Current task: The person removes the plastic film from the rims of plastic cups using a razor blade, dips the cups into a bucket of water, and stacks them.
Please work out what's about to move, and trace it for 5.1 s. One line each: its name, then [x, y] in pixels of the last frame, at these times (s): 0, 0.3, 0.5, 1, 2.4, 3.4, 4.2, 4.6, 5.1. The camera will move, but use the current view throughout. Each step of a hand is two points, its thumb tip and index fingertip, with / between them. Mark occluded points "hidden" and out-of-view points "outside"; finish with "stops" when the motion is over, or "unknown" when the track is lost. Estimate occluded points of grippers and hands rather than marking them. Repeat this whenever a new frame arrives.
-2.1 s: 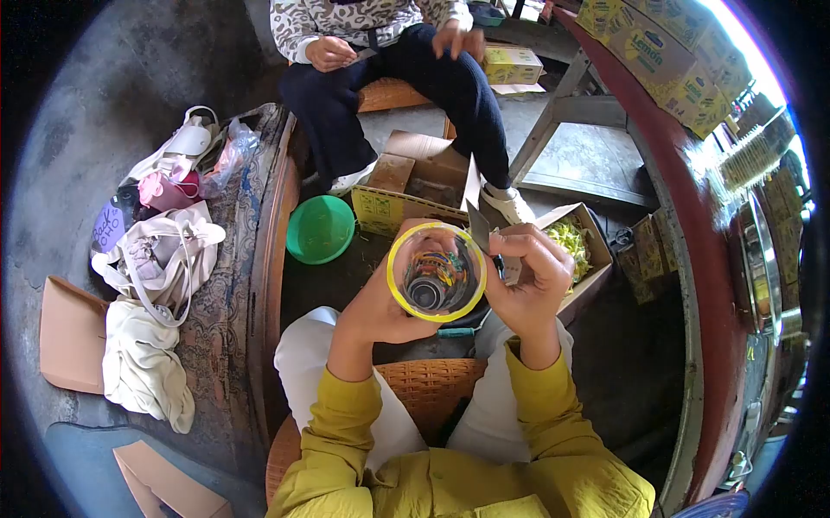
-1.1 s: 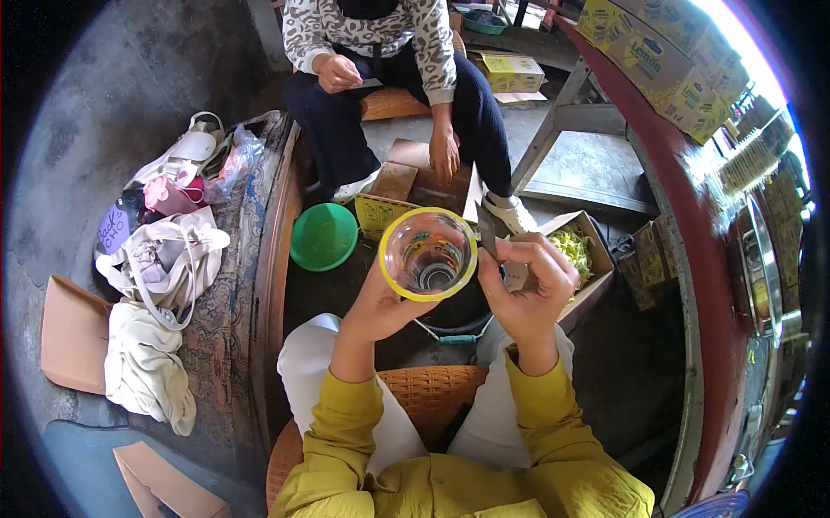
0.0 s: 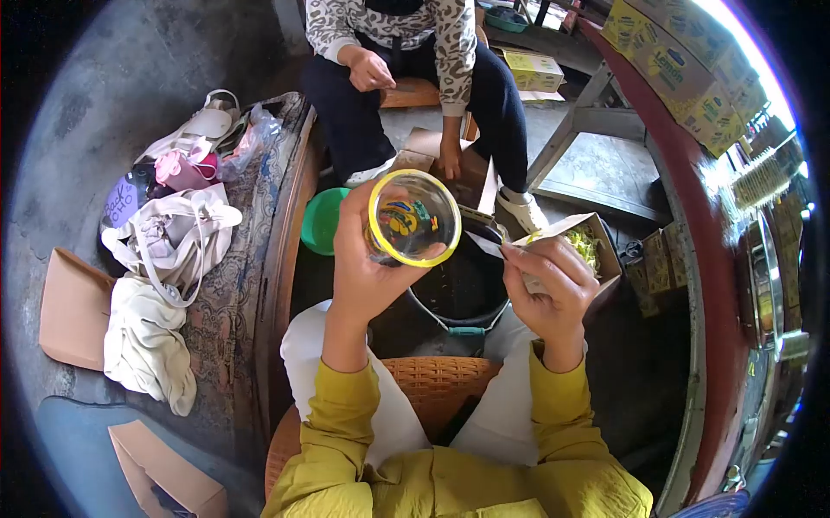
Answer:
clear plastic cup with yellow rim: [411, 221] [388, 216] [380, 230] [372, 256] [470, 204] [468, 240] [481, 243] [482, 258] [464, 291]
metal razor blade: [485, 245] [467, 256] [460, 263] [449, 271] hidden [519, 273] [531, 276] [536, 267] [531, 265]
scrap of yellow plastic film: [529, 238] [518, 248] [522, 255] [527, 255] hidden hidden hidden hidden hidden
left hand: [442, 252]/[390, 183] [405, 239]/[356, 179] [403, 245]/[351, 189] [409, 259]/[375, 215] [450, 228]/[424, 177] [448, 252]/[422, 197] [457, 254]/[449, 222] [461, 259]/[454, 234] [447, 299]/[439, 282]
right hand: [513, 254]/[513, 253] [497, 268]/[495, 266] [494, 279]/[492, 271] [496, 289]/[489, 278] [597, 254]/[600, 236] [517, 278]/[528, 262] [534, 275]/[540, 264] [540, 268]/[546, 256] [532, 267]/[539, 256]

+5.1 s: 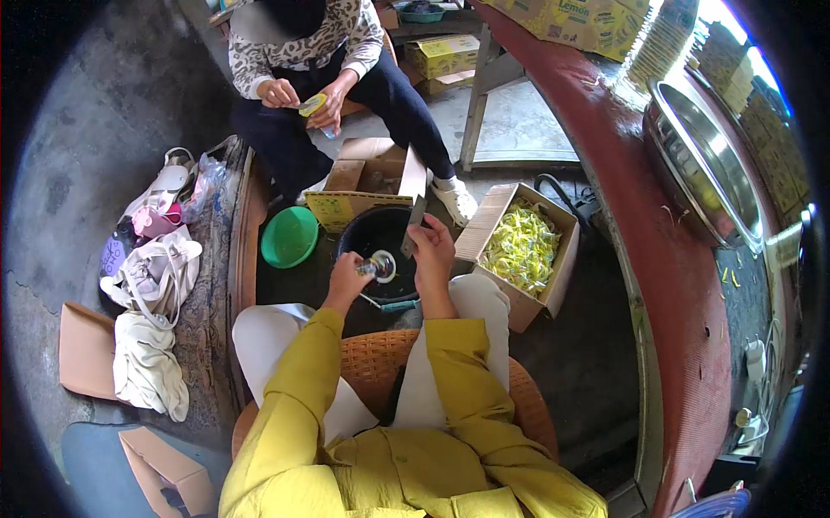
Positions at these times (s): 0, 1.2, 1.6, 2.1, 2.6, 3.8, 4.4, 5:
clear plastic cup with yellow rim: [376, 267] hidden hidden outside hidden hidden hidden hidden
metal razor blade: [414, 225] [402, 240] [390, 244] [398, 241] [405, 237] [417, 238] [404, 231] [396, 235]
right hand: [412, 227]/[424, 216] [398, 243]/[410, 233] [388, 244]/[399, 232] [390, 244]/[402, 231] [400, 242]/[414, 230] [412, 232]/[428, 219] [401, 236]/[415, 221] [392, 239]/[405, 226]

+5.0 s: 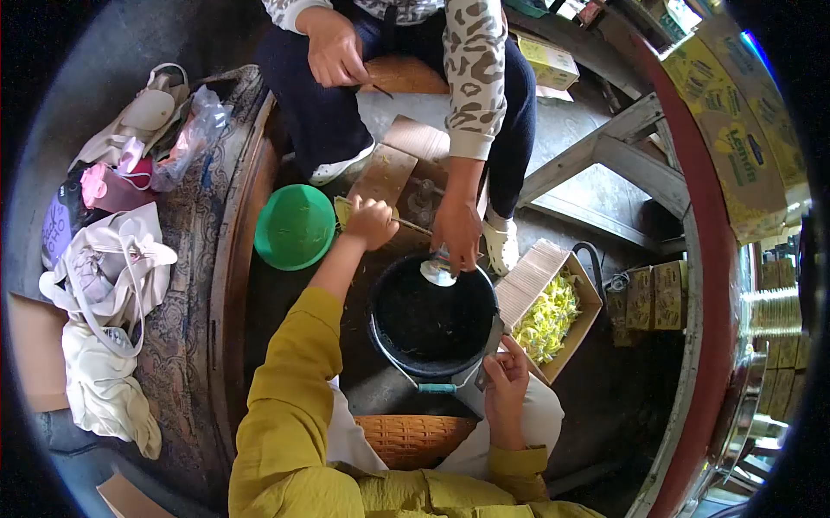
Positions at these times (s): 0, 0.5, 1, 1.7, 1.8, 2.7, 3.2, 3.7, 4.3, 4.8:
metal razor blade: [489, 351] [492, 352] [512, 349] [509, 352] [509, 350] [516, 357] [548, 343] [470, 377] [442, 378] [441, 375]
plastic cup with yellow lemon film lid: hidden hidden hidden [455, 190] [451, 181] [408, 337] [415, 337] [431, 349] stops
left hand: [393, 224]/[386, 221] [404, 230]/[414, 212] [444, 219]/[434, 219] [443, 190]/[452, 180] [437, 178]/[443, 165] [434, 376]/[432, 329] [441, 371]/[428, 336] [455, 371]/[444, 329] [447, 375]/[439, 328] [446, 375]/[438, 331]
right hand: [487, 360]/[501, 340] [486, 362]/[503, 341] [509, 359]/[520, 343] [503, 361]/[517, 341] [506, 359]/[521, 340] [511, 369]/[530, 348] [533, 370]/[563, 346] [484, 391]/[482, 377] [460, 394]/[450, 378] [459, 392]/[447, 376]

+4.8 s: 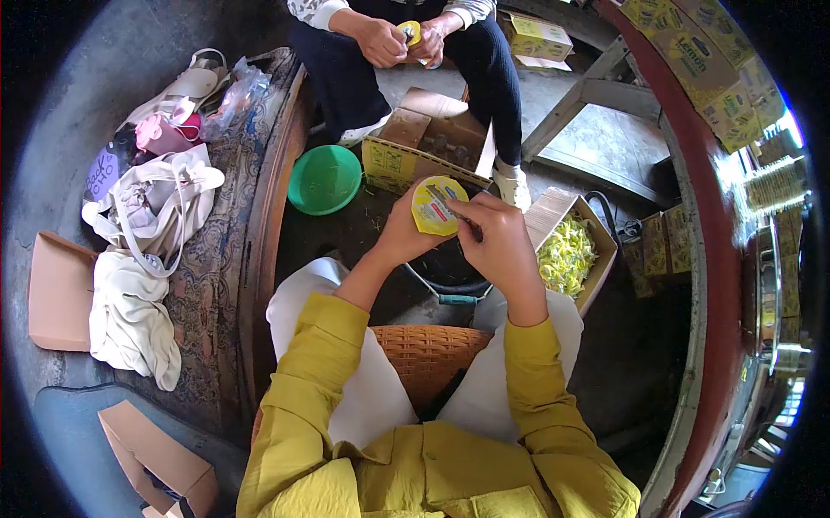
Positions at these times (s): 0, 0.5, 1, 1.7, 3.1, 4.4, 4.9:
metal razor blade: [447, 205] [447, 205] [449, 209] [448, 217] [455, 207] [460, 215] [488, 219]
plastic cup with yellow lemon film lid: [438, 207] [438, 208] [439, 207] [424, 198] [447, 214] [446, 213] [442, 210]
left hand: [457, 230]/[446, 187] [456, 231]/[444, 181] [457, 230]/[443, 181] [442, 223]/[429, 176] [445, 242]/[459, 192] [442, 240]/[454, 192] [440, 233]/[451, 189]
right hand: [465, 224]/[453, 205] [464, 225]/[450, 205] [465, 225]/[451, 207] [477, 238]/[460, 222] [483, 220]/[467, 208] [485, 223]/[471, 215] [511, 225]/[498, 214]

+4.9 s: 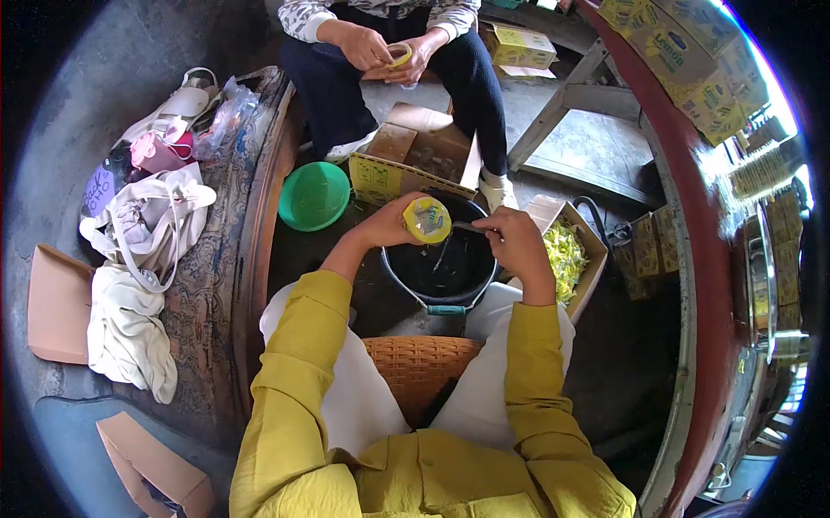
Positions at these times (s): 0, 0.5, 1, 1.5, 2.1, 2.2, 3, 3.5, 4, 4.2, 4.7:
metal razor blade: [468, 228] [499, 209] [508, 210] stops
plastic cup with yellow lemon film lid: [424, 221] [415, 240] [415, 250] [412, 248] [420, 241] [419, 241] [411, 258] [419, 264] [412, 269] [409, 264] [415, 270]
left hand: [423, 245]/[433, 200] [432, 252]/[433, 228] [430, 255]/[432, 240] [426, 251]/[425, 242] [432, 250]/[429, 234] [429, 255]/[427, 231] [423, 259]/[422, 248] [421, 269]/[419, 263] [430, 262]/[428, 255] stops
right hand: [492, 233]/[478, 222] [521, 225]/[514, 203] stops

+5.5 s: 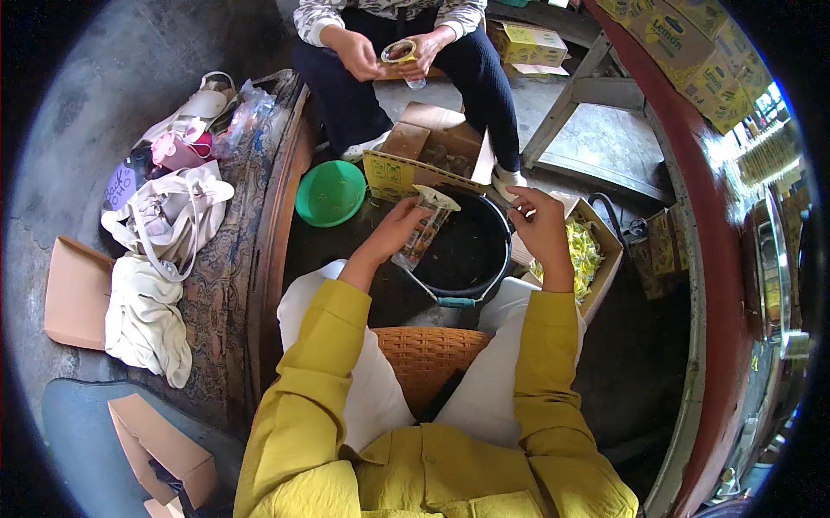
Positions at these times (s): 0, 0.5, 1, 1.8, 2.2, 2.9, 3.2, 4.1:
metal razor blade: [499, 198] [469, 183] [449, 190] [443, 192] [446, 195] [444, 203] [445, 205] [450, 217]
plastic cup with yellow lemon film lid: [421, 227] [431, 202] [425, 203] [419, 201] [420, 203] [415, 207] [416, 208] [413, 241]
left hand: [430, 209]/[424, 197] [440, 228]/[424, 191] [429, 229]/[422, 182] [424, 224]/[414, 181] [423, 226]/[415, 183] [416, 235]/[410, 195] [416, 235]/[412, 197] [417, 247]/[432, 231]
right hand: [514, 212]/[509, 188] [490, 194]/[486, 179] [485, 197]/[474, 187] [469, 195]/[464, 171] [464, 198]/[463, 165] [460, 211]/[463, 170] [461, 213]/[465, 168] [464, 219]/[466, 179]

